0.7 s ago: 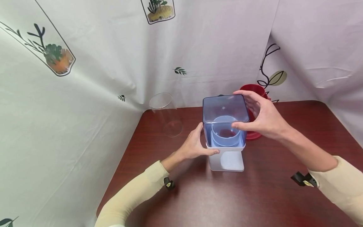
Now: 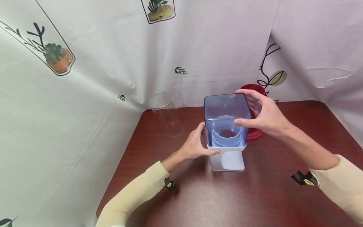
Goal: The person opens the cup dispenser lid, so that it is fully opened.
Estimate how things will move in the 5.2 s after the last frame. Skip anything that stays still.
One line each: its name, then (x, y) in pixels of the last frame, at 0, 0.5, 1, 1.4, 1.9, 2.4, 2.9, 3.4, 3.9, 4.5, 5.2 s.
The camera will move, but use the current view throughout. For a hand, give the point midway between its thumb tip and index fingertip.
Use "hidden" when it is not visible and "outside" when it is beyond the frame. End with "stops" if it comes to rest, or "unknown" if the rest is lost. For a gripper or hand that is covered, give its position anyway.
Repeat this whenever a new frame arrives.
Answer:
translucent blue square dispenser lid: (227, 119) (226, 120) (230, 118) (234, 117) (238, 115) (246, 110) (258, 106) (274, 103) (286, 105) (295, 107) (301, 108)
white cup dispenser base: (226, 146) (226, 146) (227, 146) (227, 146) (227, 146) (227, 145) (223, 142) (214, 132) (207, 121) (203, 115) (203, 114)
left hand: (214, 139) (214, 139) (215, 138) (214, 137) (215, 136) (215, 136) (211, 132) (202, 122) (194, 110) (192, 104) (192, 103)
right hand: (234, 108) (233, 110) (238, 107) (242, 106) (247, 103) (258, 95) (273, 91) (294, 89) (305, 91) (315, 93) (321, 95)

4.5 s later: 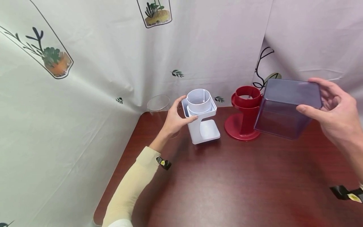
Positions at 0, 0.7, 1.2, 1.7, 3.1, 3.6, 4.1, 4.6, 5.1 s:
translucent blue square dispenser lid: (288, 108) (294, 109) (298, 109) (299, 110) (287, 117) stops
right hand: (306, 94) (312, 96) (316, 96) (317, 96) (300, 106) (297, 109) (297, 111) (300, 111) (302, 111)

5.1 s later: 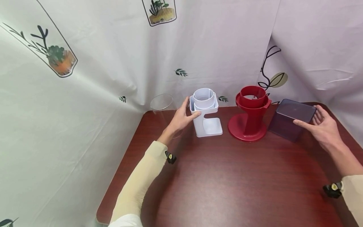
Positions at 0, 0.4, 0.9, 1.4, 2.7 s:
left hand: (191, 103) (176, 100) (155, 108) (158, 113) (165, 114)

